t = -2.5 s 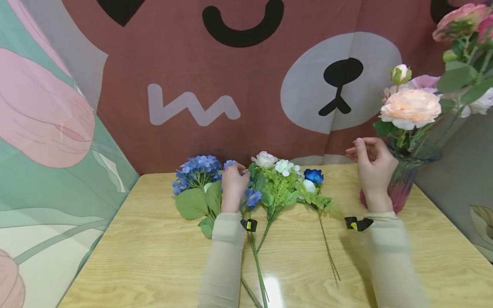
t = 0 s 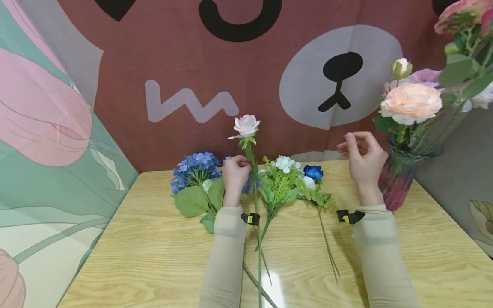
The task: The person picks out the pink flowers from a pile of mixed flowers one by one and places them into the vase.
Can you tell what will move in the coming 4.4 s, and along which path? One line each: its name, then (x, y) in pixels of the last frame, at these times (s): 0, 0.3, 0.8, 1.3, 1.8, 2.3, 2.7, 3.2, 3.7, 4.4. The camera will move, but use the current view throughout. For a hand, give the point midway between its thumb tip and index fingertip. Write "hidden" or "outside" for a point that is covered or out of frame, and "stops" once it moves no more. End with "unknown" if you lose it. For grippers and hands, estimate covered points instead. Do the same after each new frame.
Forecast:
pale pink rose: (253, 167) (252, 164) (250, 163) (248, 162) (250, 161) (257, 164) (263, 163) (270, 166) (273, 166) (281, 162)
left hand: (252, 163) (251, 159) (245, 156) (245, 151) (248, 145) (251, 146) (257, 148) (263, 151) (267, 152) (269, 151)
right hand: (350, 135) (350, 135) (343, 137) (328, 141) (307, 151) (291, 160) (283, 166) (280, 170) (279, 171) (288, 166)

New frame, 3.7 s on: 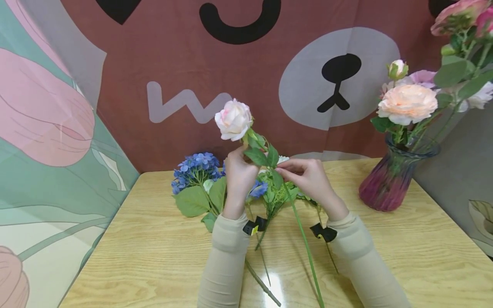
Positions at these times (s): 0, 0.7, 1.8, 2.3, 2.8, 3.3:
pale pink rose: (271, 165) (279, 161) (320, 144) (336, 137) (362, 123) (397, 101)
left hand: (267, 152) (268, 151) (245, 153) (230, 160) (211, 167) (204, 170)
right hand: (278, 170) (287, 165) (325, 145) (343, 140) (369, 129) (402, 108)

